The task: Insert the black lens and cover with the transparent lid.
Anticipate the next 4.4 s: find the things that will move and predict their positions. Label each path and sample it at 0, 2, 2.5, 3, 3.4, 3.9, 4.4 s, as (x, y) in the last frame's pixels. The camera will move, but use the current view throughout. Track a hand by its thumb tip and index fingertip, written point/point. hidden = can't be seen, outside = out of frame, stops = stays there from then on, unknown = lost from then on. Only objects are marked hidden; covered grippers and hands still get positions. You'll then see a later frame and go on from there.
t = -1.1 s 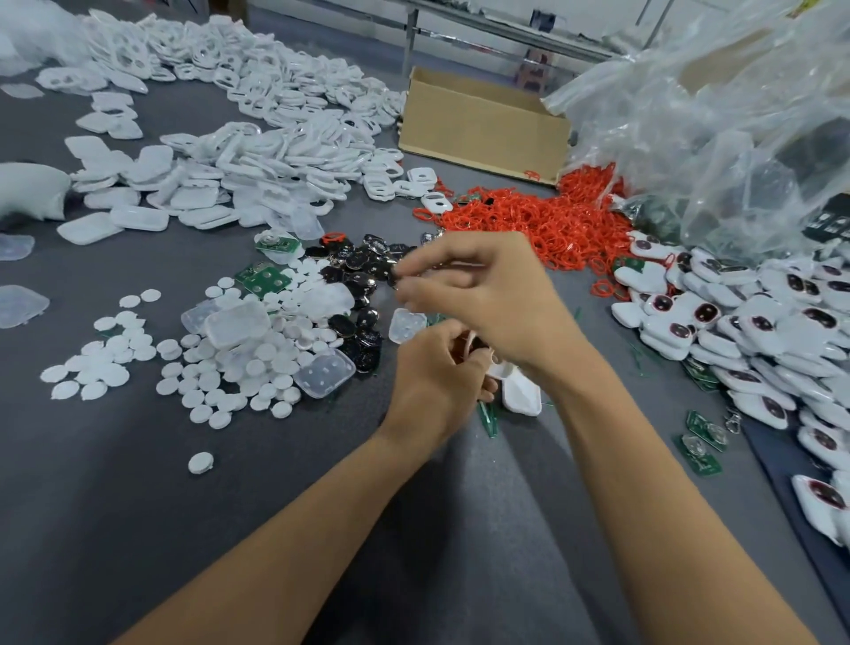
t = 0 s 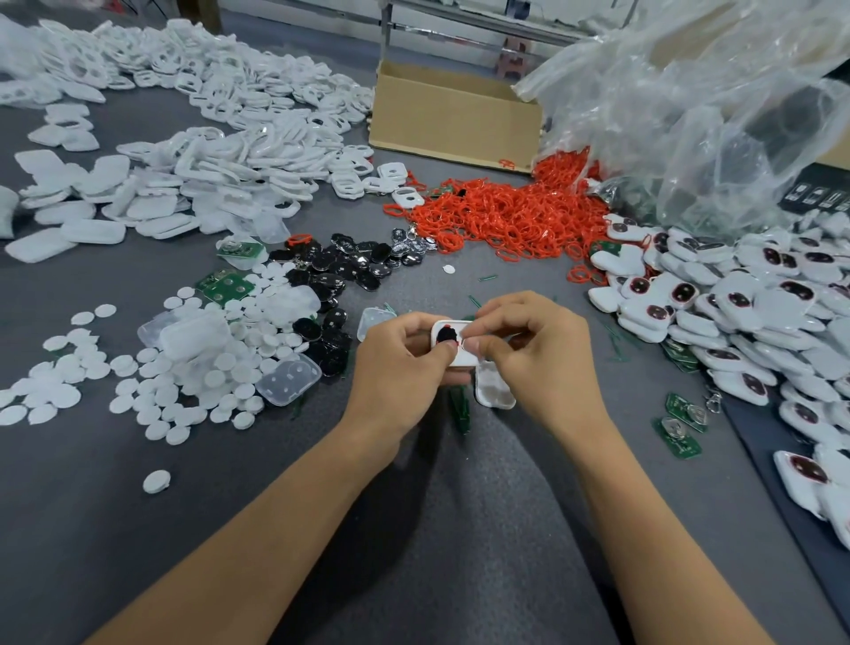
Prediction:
white front shell: (456, 343) hidden (441, 336) (453, 333) stops
black oval lens: (448, 338) hidden (432, 331) (444, 333) (440, 330) stops
transparent lid: (288, 379) (293, 341) (468, 320) (455, 330) stops
right hand: (468, 343)/(463, 334) (307, 334)/(303, 328) (481, 313)/(466, 301) (475, 320)/(463, 305) (464, 318)/(474, 316) (473, 317)/(474, 319) (477, 326)/(469, 304)

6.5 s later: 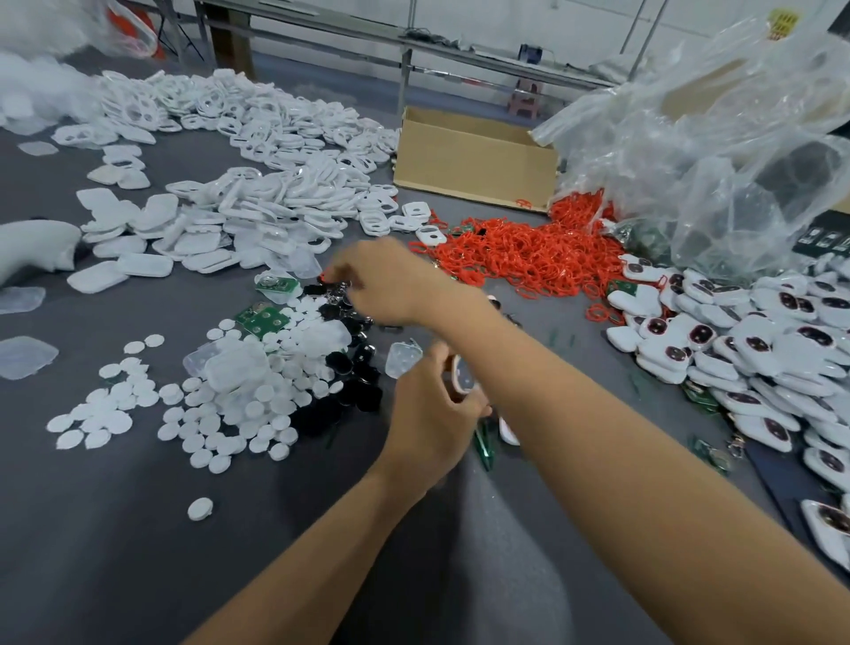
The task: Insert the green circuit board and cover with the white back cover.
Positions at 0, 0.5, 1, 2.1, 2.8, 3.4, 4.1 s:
green circuit board: (276, 283) (335, 280) (400, 277) (565, 371) (533, 363) (620, 392) (620, 397)
transparent lid: (279, 290) (331, 289) (394, 287) (524, 358) stops
right hand: (362, 286)/(333, 276) (299, 280)/(291, 278) (377, 301)/(396, 277) (542, 323)/(542, 360) (529, 367)/(531, 344) (604, 404)/(617, 384) (610, 405)/(618, 401)

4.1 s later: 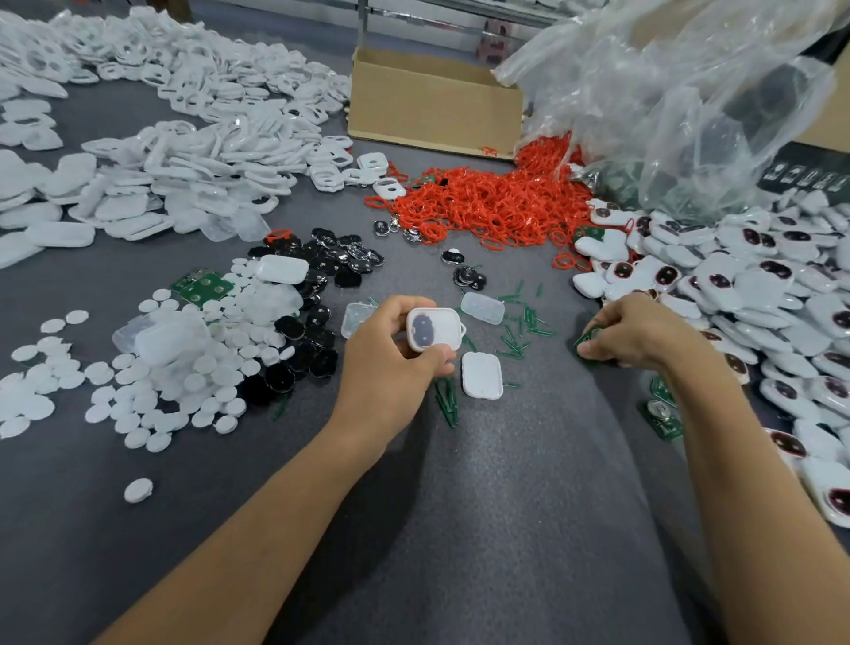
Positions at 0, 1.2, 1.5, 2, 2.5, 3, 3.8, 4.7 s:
green circuit board: (586, 343) (514, 316) (498, 332) (504, 332) (444, 329) (441, 330) (441, 332) hidden
left hand: (445, 350)/(441, 313) (447, 350)/(441, 312) (448, 350)/(441, 314) (449, 349)/(442, 311) (467, 359)/(451, 311) (463, 359)/(452, 313) (431, 328)/(445, 314) (429, 333)/(423, 352)
right hand: (577, 353)/(584, 348) (519, 322)/(507, 301) (503, 337)/(496, 324) (511, 331)/(513, 323) (458, 331)/(460, 316) (450, 334)/(453, 317) (459, 324)/(451, 317) (325, 264)/(300, 245)

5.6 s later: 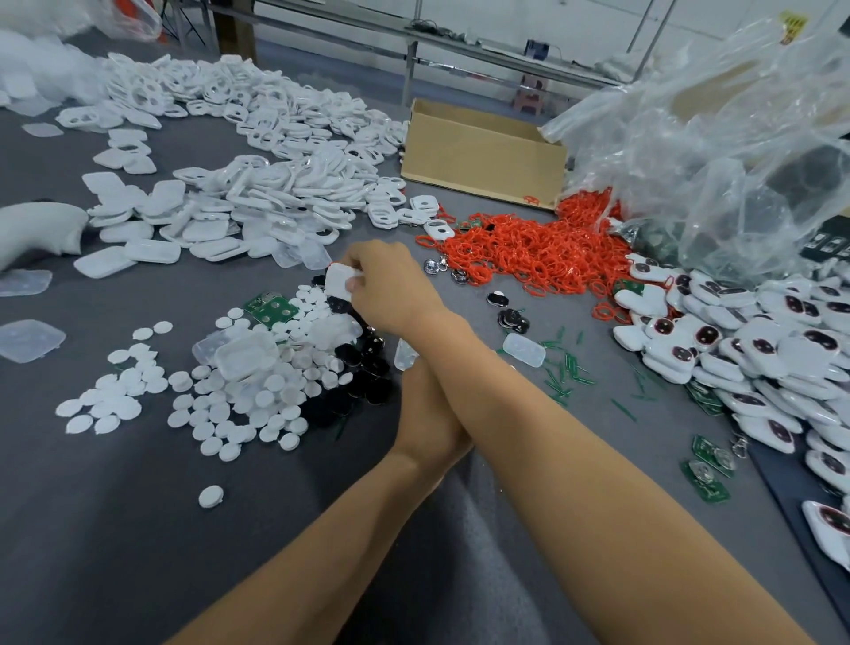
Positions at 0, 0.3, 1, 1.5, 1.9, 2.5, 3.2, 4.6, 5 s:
white front shell: hidden (478, 372) (488, 375) (483, 372) (479, 370) (482, 374) (488, 379) (494, 366) (495, 367)
white back cover: (344, 282) (387, 291) (513, 359) (507, 368) (497, 369) (488, 368) (498, 374) (505, 362) (511, 361)
right hand: (357, 281)/(349, 272) (399, 285)/(367, 273) (517, 357)/(500, 337) (490, 375)/(493, 338) (500, 388)/(488, 350) (489, 382)/(476, 343) (483, 385)/(480, 341) (499, 368)/(496, 344) (507, 372)/(507, 339)

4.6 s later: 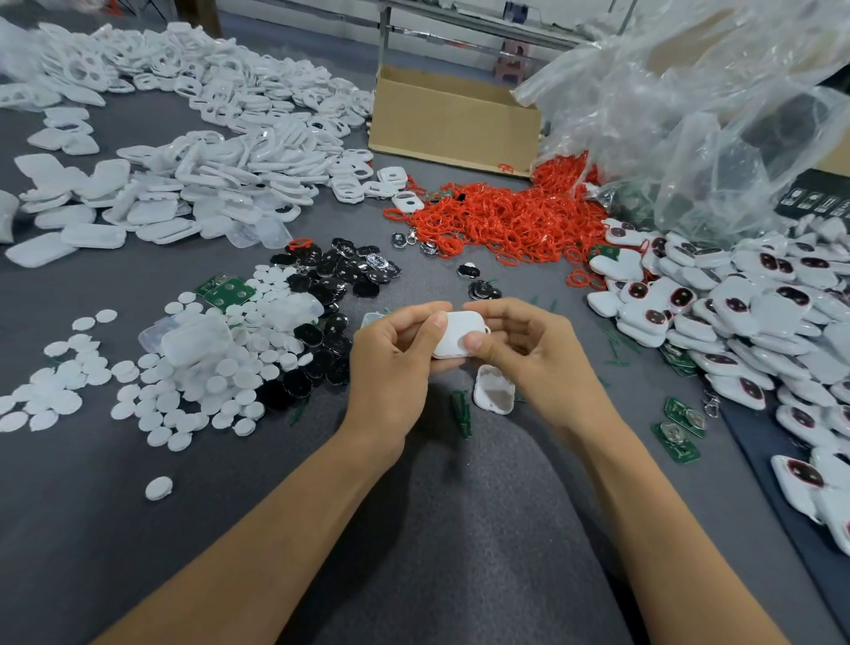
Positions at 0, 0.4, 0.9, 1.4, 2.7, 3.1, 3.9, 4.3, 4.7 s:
green circuit board: hidden hidden (461, 332) (458, 330) (455, 338) (451, 335) (450, 335) (454, 337) (450, 347)
white back cover: (460, 332) (467, 332) (472, 311) (495, 341) (501, 351) (501, 351) (501, 351) (501, 351) hidden
white back cover: (494, 390) (494, 390) (494, 390) (494, 390) (494, 390) (494, 390) (502, 336) (489, 314) (462, 327)
left hand: (442, 318)/(455, 306) (461, 332)/(465, 312) (435, 316)/(466, 309) (428, 319)/(459, 312) (447, 336)/(463, 326) (438, 338)/(452, 321) (435, 338)/(450, 321) (441, 337)/(455, 320) (427, 320)/(460, 318)
right hand: (463, 341)/(459, 317) (473, 345)/(472, 310) (482, 320)/(477, 301) (495, 326)/(497, 307) (475, 334)/(465, 328) (490, 370)/(496, 352) (523, 336)/(514, 334) (514, 314)/(501, 303) (490, 325)/(477, 317)

